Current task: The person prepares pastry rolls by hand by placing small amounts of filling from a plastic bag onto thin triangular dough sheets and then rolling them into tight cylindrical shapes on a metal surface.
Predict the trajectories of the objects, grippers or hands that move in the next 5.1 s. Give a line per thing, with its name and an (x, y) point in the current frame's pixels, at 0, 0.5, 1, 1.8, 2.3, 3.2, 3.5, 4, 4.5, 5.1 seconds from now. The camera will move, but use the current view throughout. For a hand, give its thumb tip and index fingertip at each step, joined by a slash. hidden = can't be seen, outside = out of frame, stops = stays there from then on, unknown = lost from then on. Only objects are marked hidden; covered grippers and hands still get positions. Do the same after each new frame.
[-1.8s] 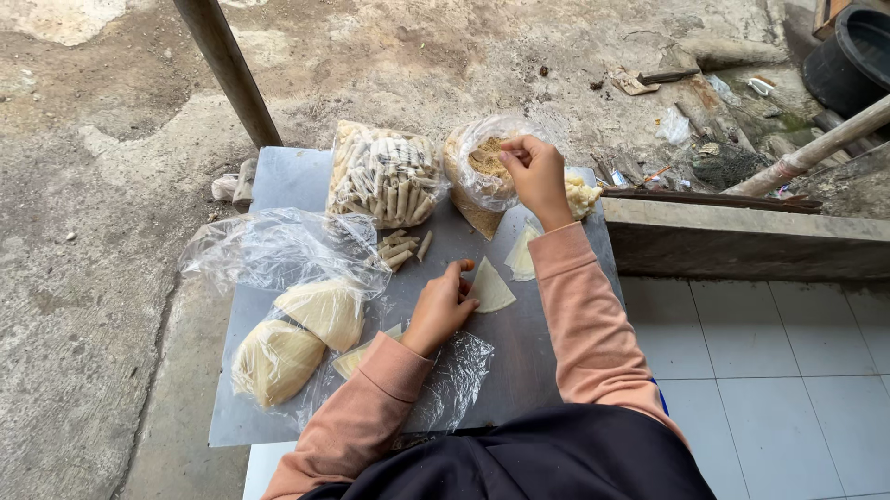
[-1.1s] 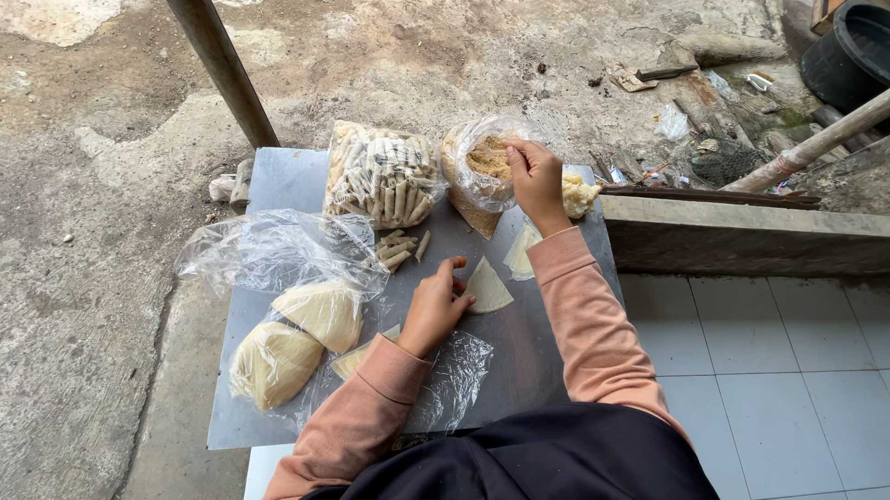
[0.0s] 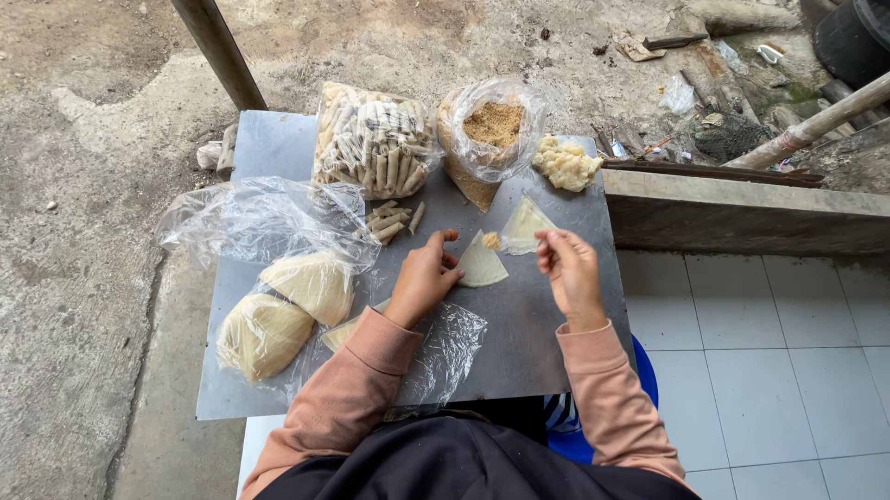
small clear plastic spoon: (512, 243) (495, 267) (521, 266) (493, 132) stops
left hand: (460, 272)/(453, 235) (461, 273)/(453, 236) (464, 268)/(453, 235) (473, 270)/(467, 236) (473, 269)/(467, 237) (475, 270)/(467, 234) (476, 269)/(466, 234) (462, 277)/(478, 242) (473, 277)/(475, 247) (464, 268)/(472, 252)
right hand: (553, 234)/(541, 233) (525, 265)/(516, 263) (556, 265)/(545, 261) (511, 265)/(518, 255) (504, 272)/(508, 270) (492, 277)/(496, 260) (493, 272)/(495, 258) (484, 272)/(475, 264) (481, 268)/(476, 260) (481, 275)/(482, 271)

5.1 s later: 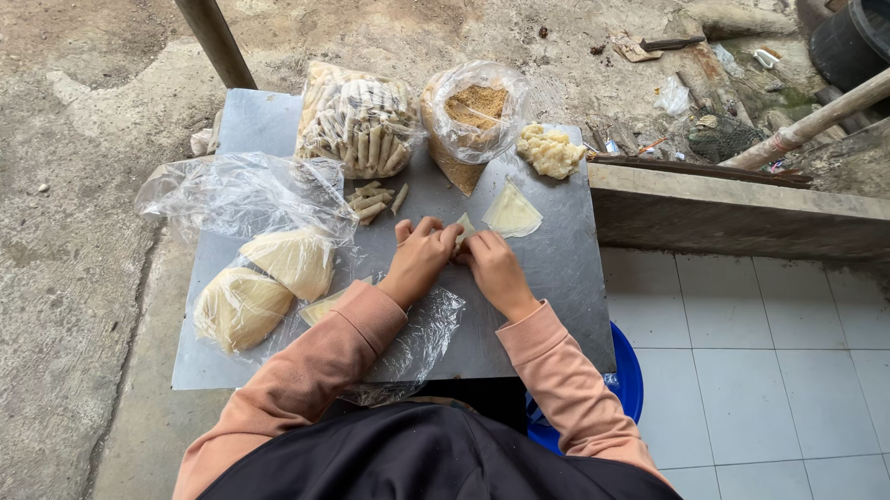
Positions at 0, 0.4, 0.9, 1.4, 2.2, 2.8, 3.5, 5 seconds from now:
small clear plastic spoon: (477, 115) (477, 115) (477, 115) (477, 115) (477, 115) (477, 115) (477, 115) (485, 95)
thin triangular dough sheet: (512, 211) (512, 211) (512, 211) (512, 211) (512, 207) (511, 204) (457, 234) (465, 236)
left hand: (449, 247)/(456, 231) (463, 238)/(451, 214) (455, 234)/(443, 217) (455, 229)/(456, 214) (443, 191)/(436, 158) (392, 194)/(390, 171) (437, 218)/(438, 205) (443, 248)/(445, 217)
right hand: (465, 255)/(467, 250) (466, 239)/(473, 236) (466, 231)/(474, 233) (468, 234)/(470, 230) (489, 178)/(499, 183) (510, 221)/(514, 221) (454, 232)/(458, 229) (493, 87)/(491, 89)

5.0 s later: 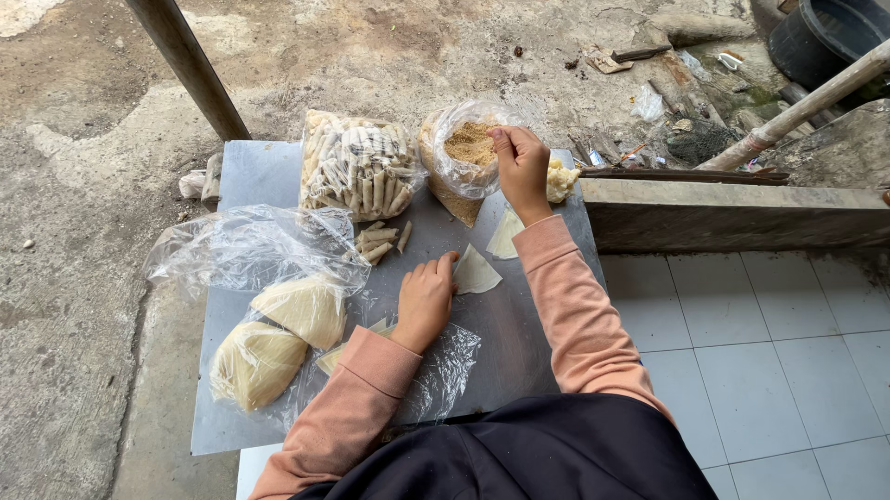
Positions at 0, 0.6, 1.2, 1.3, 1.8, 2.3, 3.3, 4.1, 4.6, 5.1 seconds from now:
small clear plastic spoon: (488, 137) (487, 136) (489, 138) (493, 137) (518, 181) (495, 266) (479, 142) stops
left hand: (454, 285)/(454, 255) (448, 283)/(454, 254) (442, 285)/(456, 255) (449, 281)/(460, 253) (457, 280)/(447, 247) (458, 279)/(450, 246) (464, 278)/(460, 247) (468, 279)/(465, 246) (467, 276)/(474, 256) (465, 273)/(460, 252)
right hand: (495, 130)/(492, 130) (511, 125)/(497, 130) (510, 123)/(495, 132) (520, 123)/(505, 131) (569, 178)/(551, 181) (530, 256)/(515, 259) (521, 191)/(531, 180) (481, 278)/(481, 274) (475, 290)/(473, 276) (472, 274)/(479, 268)

